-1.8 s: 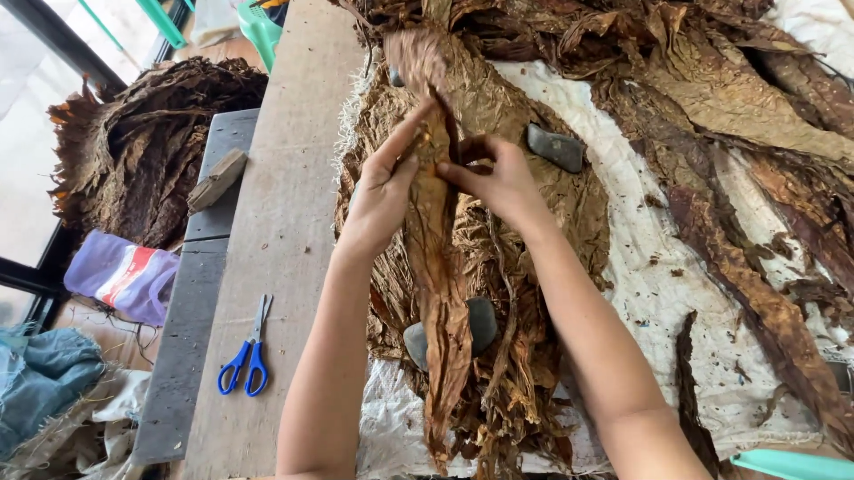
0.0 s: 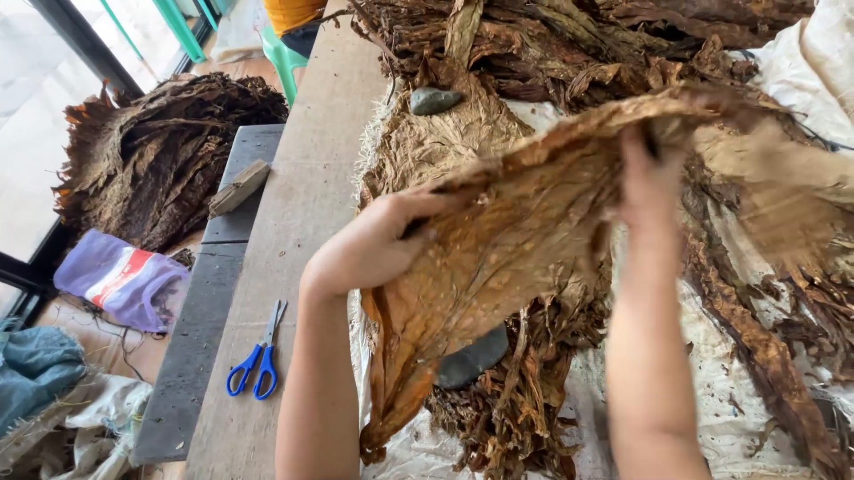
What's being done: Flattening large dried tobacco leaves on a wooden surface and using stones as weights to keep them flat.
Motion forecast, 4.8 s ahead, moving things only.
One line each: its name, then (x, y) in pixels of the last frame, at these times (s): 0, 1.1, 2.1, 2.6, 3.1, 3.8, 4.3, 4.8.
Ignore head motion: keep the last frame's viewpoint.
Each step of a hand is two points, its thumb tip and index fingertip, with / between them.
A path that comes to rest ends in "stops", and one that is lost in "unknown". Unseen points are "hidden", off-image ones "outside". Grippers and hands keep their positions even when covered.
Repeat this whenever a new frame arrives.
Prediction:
large flat gray stone: (470, 357) (470, 357) (470, 357) (470, 357) (470, 357) (448, 356) (562, 296) (527, 251)
light tan tobacco leaf: (507, 227) (471, 178) (498, 201) (488, 209) (486, 208) (477, 196) (477, 191) (486, 201)
left hand: (428, 233)/(474, 203) (435, 205)/(451, 146) (402, 214)/(415, 193) (472, 285)/(482, 247) (498, 287)/(459, 248) (487, 225)/(449, 170) (477, 215)/(457, 186) (496, 295)/(474, 255)
right hand: (609, 144)/(619, 131) (474, 175)/(491, 164) (586, 192)/(583, 193) (557, 249)/(553, 233) (590, 275)/(592, 258) (462, 394)/(471, 334) (593, 347)/(542, 286) (533, 295)/(532, 247)

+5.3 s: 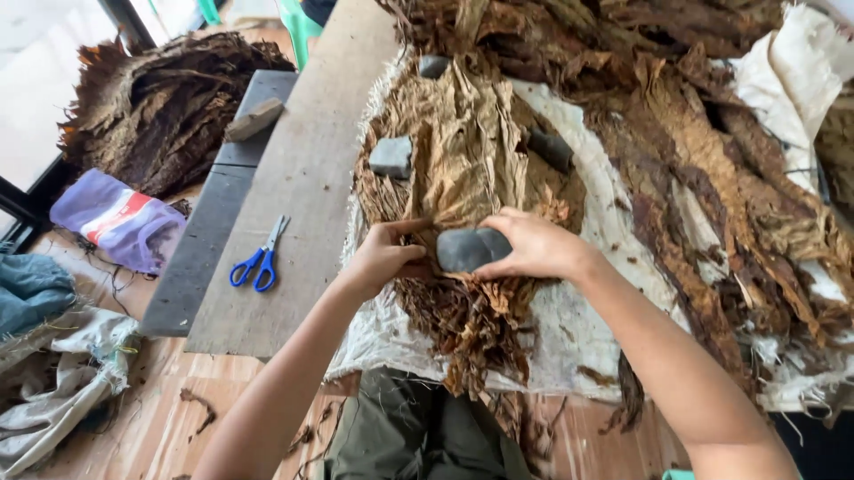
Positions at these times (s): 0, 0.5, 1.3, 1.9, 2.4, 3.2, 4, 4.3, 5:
pale gray blocky stone: (391, 157) (391, 157) (391, 157) (391, 157) (391, 157) (391, 157) (391, 157) (397, 170) (417, 144)
light tan tobacco leaf: (460, 160) (470, 166) (470, 166) (470, 166) (470, 166) (461, 155) (466, 148) (449, 135) (455, 160)
left hand: (427, 251)/(426, 221) (380, 200)/(378, 181) (355, 185)/(363, 177) (352, 182)/(361, 175) (336, 185)/(341, 177) (442, 136)/(424, 135) (436, 148)/(445, 146) (457, 175)/(467, 164) (397, 184)/(404, 135)
right hand: (476, 284)/(482, 236) (432, 330)/(443, 334) (417, 332)/(443, 335) (420, 332)/(447, 335) (425, 325)/(447, 334) (467, 117)/(468, 102) (439, 86)/(445, 75) (395, 194)/(407, 156) (427, 181)/(416, 135)

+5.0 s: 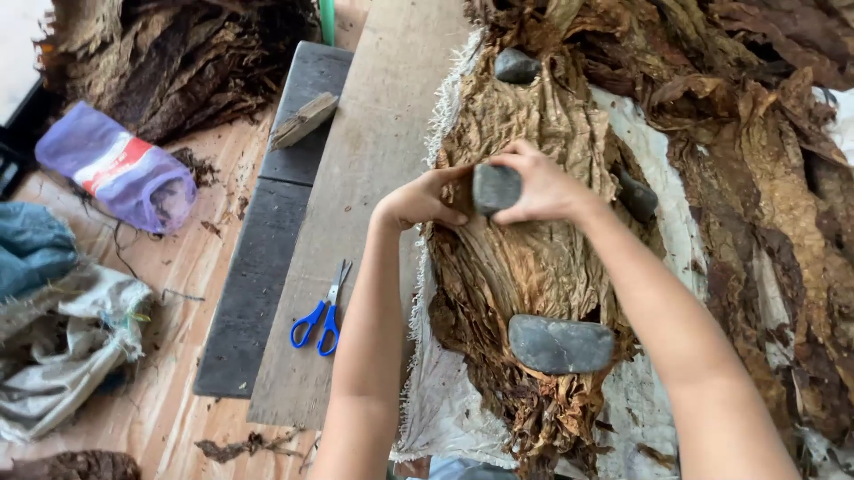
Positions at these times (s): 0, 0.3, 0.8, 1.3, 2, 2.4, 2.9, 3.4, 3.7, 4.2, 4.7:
pale gray blocky stone: (496, 188) (484, 193) (465, 199) stops
dark elongated stone: (635, 195) (635, 195) (636, 198) (672, 172) (611, 301) (620, 306) stops
dark rounded stone: (516, 67) (516, 67) (516, 67) (516, 67) (516, 67) (498, 70) (511, 64) (595, 7) (556, 65) (526, 98) (534, 81)
light tan tobacco leaf: (540, 220) (548, 218) (573, 183) (607, 239) (577, 204) (577, 204) (547, 203) (644, 131) (615, 158) (558, 211) (516, 224)
left hand: (466, 227)/(475, 165) (464, 220)/(460, 148) (635, 205)/(646, 178) (655, 193)/(660, 168) (586, 308)/(617, 293) (497, 79)/(497, 53) (518, 84)/(489, 67) (569, 16)/(601, 5) (541, 76)/(563, 74) (515, 126)/(519, 81) (531, 112)/(520, 71)
right hand: (500, 228)/(491, 170) (498, 191)/(500, 145) (577, 238)/(587, 224) (621, 248)/(617, 268) (635, 254)/(631, 255) (599, 129)/(601, 121) (562, 77)/(576, 74) outside (626, 12)/(624, 9) (592, 94)/(599, 80) (597, 115)/(596, 122)

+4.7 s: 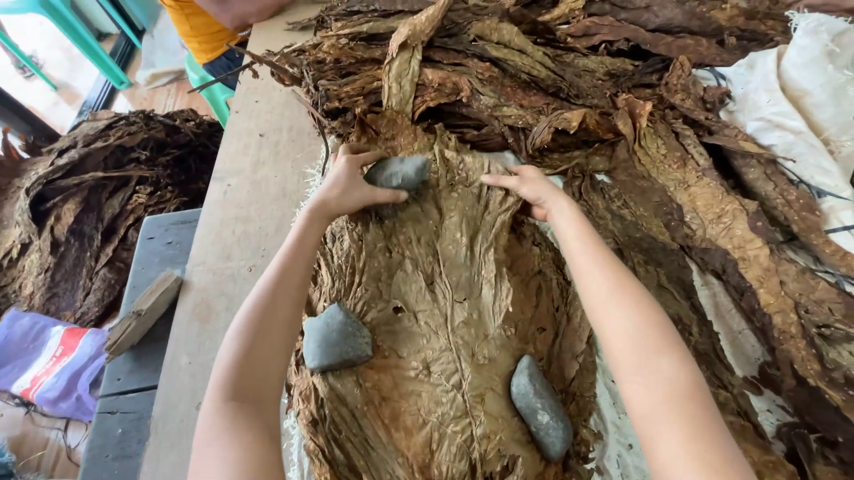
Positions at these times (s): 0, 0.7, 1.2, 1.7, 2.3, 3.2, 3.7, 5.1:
dark elongated stone: (540, 407) (540, 407) (554, 414) (550, 307) (531, 295) (546, 322) stops
dark rounded stone: (398, 173) (466, 165) (451, 166) stops
light tan tobacco leaf: (440, 313) (452, 307) (456, 302) (456, 325) (446, 338) (449, 366) stops
left hand: (405, 204)/(387, 164) (459, 178)/(464, 149) (531, 432)/(540, 372) (543, 332)/(539, 272) (539, 319)/(531, 266) (423, 220)/(378, 203) (410, 247)/(380, 224) (682, 246)/(628, 215)
right hand: (490, 171)/(499, 172) (507, 198)/(522, 181) (525, 218)/(531, 209) (565, 253)/(565, 258) (561, 269)/(565, 272) (418, 248)/(438, 223) (487, 388)/(477, 346) (648, 338)/(664, 268)

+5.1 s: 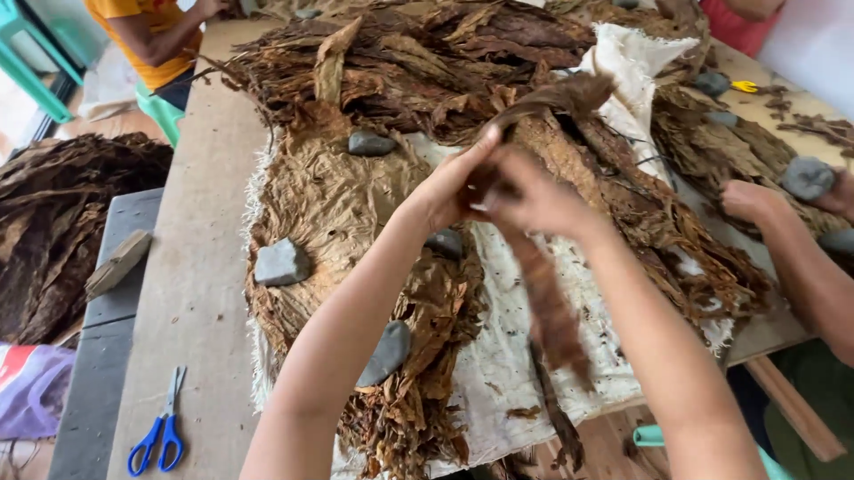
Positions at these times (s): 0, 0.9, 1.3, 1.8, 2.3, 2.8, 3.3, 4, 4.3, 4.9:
large flat gray stone: (384, 353) (384, 353) (384, 353) (384, 353) (384, 353) (384, 353) (384, 353) (384, 353) (370, 352) (404, 249)
broad reddish-brown tobacco leaf: (500, 167) (449, 152) (380, 181) (286, 229) (316, 209) (353, 209) (364, 218) (347, 208) (334, 179) (332, 211)
narrow dark folded tobacco leaf: (534, 260) (557, 60) (535, 175) (522, 208) stops
left hand: (495, 143)/(485, 147) (386, 151)/(379, 123) (318, 161)/(305, 129) (299, 273)/(252, 245) (309, 265)/(305, 244) (337, 284)/(334, 262) (335, 288)/(333, 275) (338, 281)/(301, 235) (310, 279)/(289, 208) (403, 311)/(310, 260)
right hand: (481, 199)/(488, 159) (521, 130)/(531, 141) (527, 134)/(532, 152) (391, 223)/(387, 186) (367, 227)/(350, 210) (438, 216)/(428, 198) (434, 254)/(424, 229) (386, 346)/(384, 298) (374, 378)/(378, 330) (416, 246)/(393, 242)

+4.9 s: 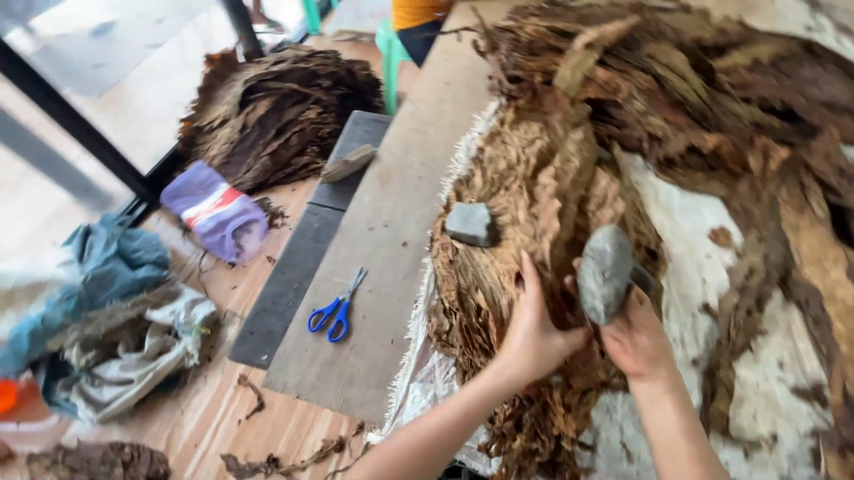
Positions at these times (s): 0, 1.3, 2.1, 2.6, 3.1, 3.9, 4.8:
large flat gray stone: (604, 273) (541, 365) (531, 350) stops
pale gray blocky stone: (470, 223) (470, 223) (470, 223) (470, 223) hidden hidden (480, 167)
broad reddish-brown tobacco leaf: (560, 207) (555, 242) (565, 202) (574, 244) (586, 198) (518, 239) (514, 245)
left hand: (597, 337)/(522, 243) (497, 383)/(493, 323) (506, 210)/(508, 207) (461, 228)/(447, 232) (449, 202)/(448, 209) (450, 229)/(456, 211) (448, 246)/(463, 191)
right hand: (623, 277)/(594, 260) (536, 378)/(538, 348) (621, 210)/(617, 200) (671, 226)/(670, 217) (659, 216)/(686, 205) (498, 234)/(503, 215) (472, 193)/(478, 147)

